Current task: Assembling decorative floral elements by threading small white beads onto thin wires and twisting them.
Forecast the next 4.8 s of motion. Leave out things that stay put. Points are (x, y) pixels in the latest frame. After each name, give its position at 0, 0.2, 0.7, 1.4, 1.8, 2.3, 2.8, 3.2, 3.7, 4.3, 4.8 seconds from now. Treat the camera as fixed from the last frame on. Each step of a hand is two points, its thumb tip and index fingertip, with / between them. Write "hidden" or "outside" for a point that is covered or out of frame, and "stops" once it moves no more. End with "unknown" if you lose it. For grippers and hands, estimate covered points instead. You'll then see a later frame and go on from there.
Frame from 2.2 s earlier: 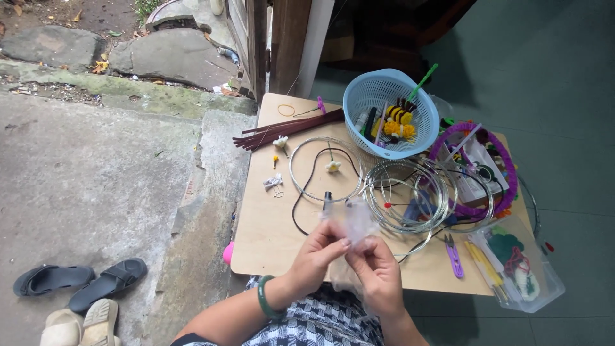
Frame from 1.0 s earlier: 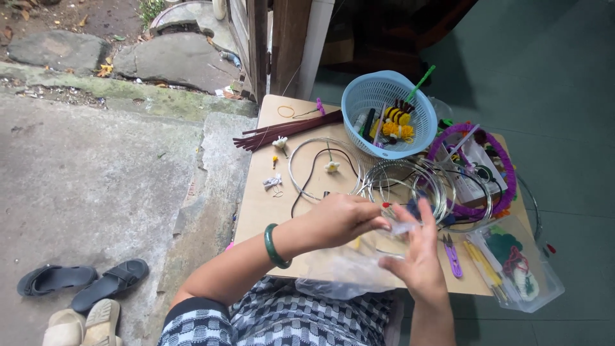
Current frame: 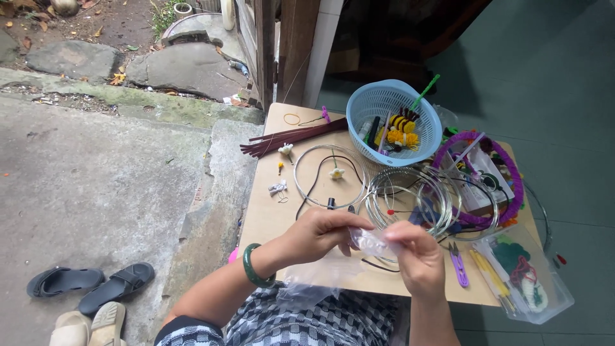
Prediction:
clear plastic bag: (336, 269) (330, 271) (343, 270) (343, 286) (338, 287) (425, 306) (397, 298) (362, 287) (362, 285) (363, 280) (358, 279)
short wire piece: (283, 200) (283, 200) (283, 200) (283, 200) (284, 213) (287, 233) (291, 259) (350, 252) (353, 250) hidden hidden
left hand: (351, 234)/(369, 228) (341, 236)/(359, 248) (338, 263)/(342, 265) (283, 220)/(286, 210) (273, 229)/(285, 207) (271, 281)/(273, 269) (294, 259)/(299, 253) (350, 257)/(347, 237) (350, 258)/(353, 239) (350, 260)/(349, 236) (350, 255)/(351, 231)
right hand: (391, 243)/(389, 240) (395, 256)/(385, 268) (369, 281)/(355, 232) (391, 283)/(390, 280) (381, 283)/(380, 280) (492, 300)/(483, 286) unknown

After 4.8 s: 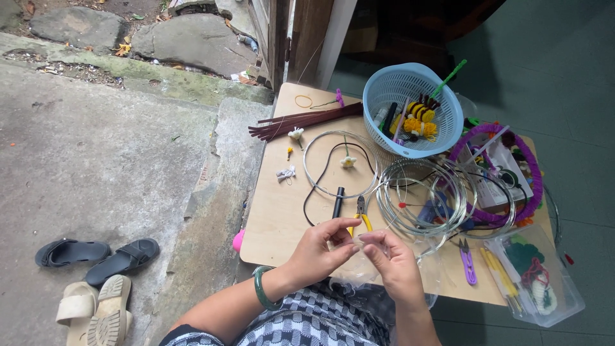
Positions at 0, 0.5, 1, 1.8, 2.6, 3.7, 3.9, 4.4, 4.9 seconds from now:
clear plastic bag: (365, 271) (364, 269) (366, 267) (358, 268) (360, 271) (363, 275) (362, 274) (360, 276) (357, 281)
left hand: (359, 247)/(361, 222) (360, 245)/(360, 244) (355, 240)/(354, 235) (352, 236)/(358, 221) (353, 249)/(350, 248) (355, 250)/(355, 250) (357, 250)/(356, 250) (359, 250)/(360, 247) (360, 251)/(354, 257)
right hand: (368, 244)/(362, 240) (364, 238)/(363, 235) (361, 238)/(360, 234) (360, 257)/(354, 250) (362, 243)/(360, 240) (367, 254)/(366, 250) (367, 252)/(365, 250) (367, 252)/(366, 252) (363, 259)/(367, 257)

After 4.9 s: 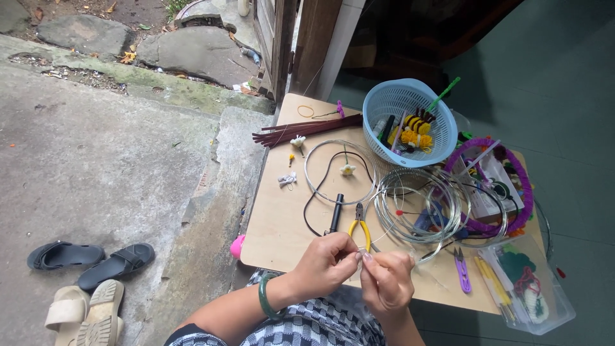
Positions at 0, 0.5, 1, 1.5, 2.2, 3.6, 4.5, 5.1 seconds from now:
clear plastic bag: (356, 284) (360, 280) (365, 256) (365, 251) (335, 282) (322, 273) (314, 253) (319, 260)
left hand: (358, 254)/(353, 261) (360, 251)/(358, 254) (356, 247)/(352, 254) (346, 248)/(352, 248) (346, 232)/(343, 235) (362, 265)/(360, 265) (376, 277)/(372, 275) (368, 264)/(359, 265)
right hand: (362, 262)/(365, 260) (364, 255)/(370, 241) (357, 252)/(362, 262) (351, 250)/(352, 247) (358, 283)/(359, 271) (378, 257)/(373, 259) (389, 268)/(387, 276) (379, 275)/(380, 266)

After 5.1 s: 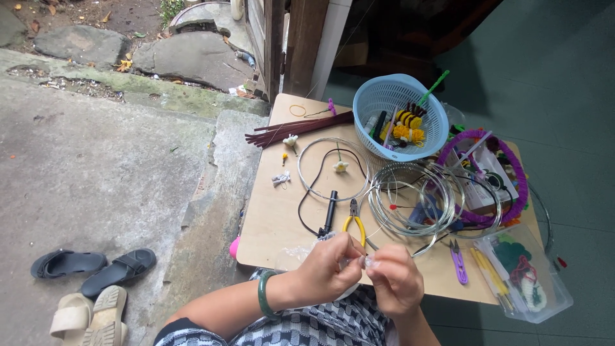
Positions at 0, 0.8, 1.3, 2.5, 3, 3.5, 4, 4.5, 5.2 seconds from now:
clear plastic bag: (312, 258) (323, 281) (299, 242) (331, 300) (216, 247) (184, 243) (199, 231) (274, 236) (288, 252)
long thin wire: (296, 88) (296, 88) (296, 88) hidden hidden hidden (337, 70) (425, 85) (461, 120)
left hand: (362, 260)/(353, 261) (356, 252)/(368, 247) (354, 261)/(350, 263) (326, 273)/(328, 278) (197, 236)/(204, 232) (178, 236)/(187, 231) (227, 201)/(231, 201) (325, 207)/(326, 213) (353, 237)/(357, 245)
right hand: (372, 270)/(373, 262) (369, 253)/(368, 256) (367, 259)/(367, 266) (363, 282)/(359, 280) (367, 252)/(366, 249) (327, 116)/(310, 109) (323, 111)/(319, 116) (373, 189)/(371, 188) (400, 287)/(399, 275)

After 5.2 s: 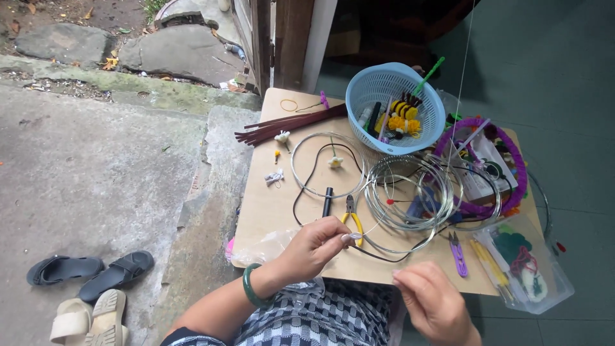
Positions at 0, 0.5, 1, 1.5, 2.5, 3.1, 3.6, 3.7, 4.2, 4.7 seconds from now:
clear plastic bag: (281, 255) (275, 255) (273, 251) (279, 254) (286, 265) (287, 260) (286, 258) (285, 262) (280, 241) (266, 249)
long thin wire: (457, 115) (411, 118) (405, 120) (394, 119) (397, 118) (421, 117) (420, 113) (419, 112) (418, 107) (404, 112)
left hand: (347, 237)/(352, 244) (354, 240)/(353, 248) (350, 237)/(347, 240) (355, 240)/(356, 247) (360, 249)/(353, 259) (355, 252)/(356, 256) (354, 253)/(357, 256) (350, 240)/(350, 243) (348, 244)/(347, 245) (338, 228)/(340, 231)
right hand: (397, 286)/(396, 274) (370, 259)/(368, 254) (363, 239)/(365, 241) (362, 239)/(360, 237) (360, 244)/(363, 248) (367, 249)/(369, 255) (367, 236)/(367, 235) (357, 246)/(358, 246) (368, 245)/(358, 245) (354, 246)/(351, 246)

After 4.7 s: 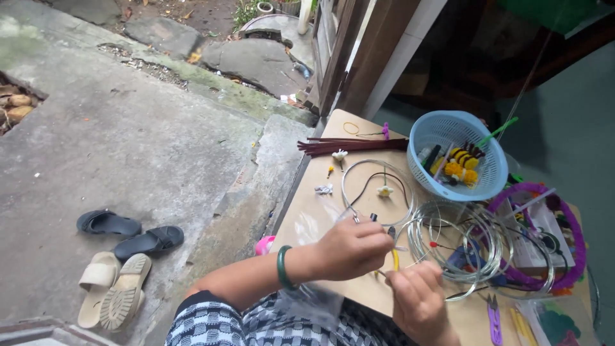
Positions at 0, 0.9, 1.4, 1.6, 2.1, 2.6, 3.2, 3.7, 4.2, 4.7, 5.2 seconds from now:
clear plastic bag: (312, 255) (306, 249) (299, 243) (298, 239) (302, 238) (305, 236) (307, 240) (305, 247) (335, 298) (350, 294) (343, 287)
long thin wire: (492, 159) (478, 156) (463, 146) (452, 143) (468, 142) (485, 141) (479, 145) (482, 145) (481, 138) (475, 122) (469, 111)
left hand: (385, 254)/(387, 257) (375, 257)/(370, 257) (374, 256)/(366, 254) (371, 258)/(371, 261) (374, 260)/(380, 259) (376, 247)/(373, 246) (373, 250)/(376, 249) (376, 248)/(376, 248) (373, 247)/(372, 255) (383, 244)/(382, 248) (379, 235)/(383, 241)
right hand: (396, 277)/(392, 276) (383, 280)/(376, 274) (388, 267)/(382, 268) (389, 260)/(383, 260) (394, 257)/(386, 259) (387, 263)/(379, 264) (382, 267)/(375, 265) (390, 265)/(381, 270) (389, 270)/(381, 268) (398, 265)/(397, 269) (386, 242)/(389, 220)

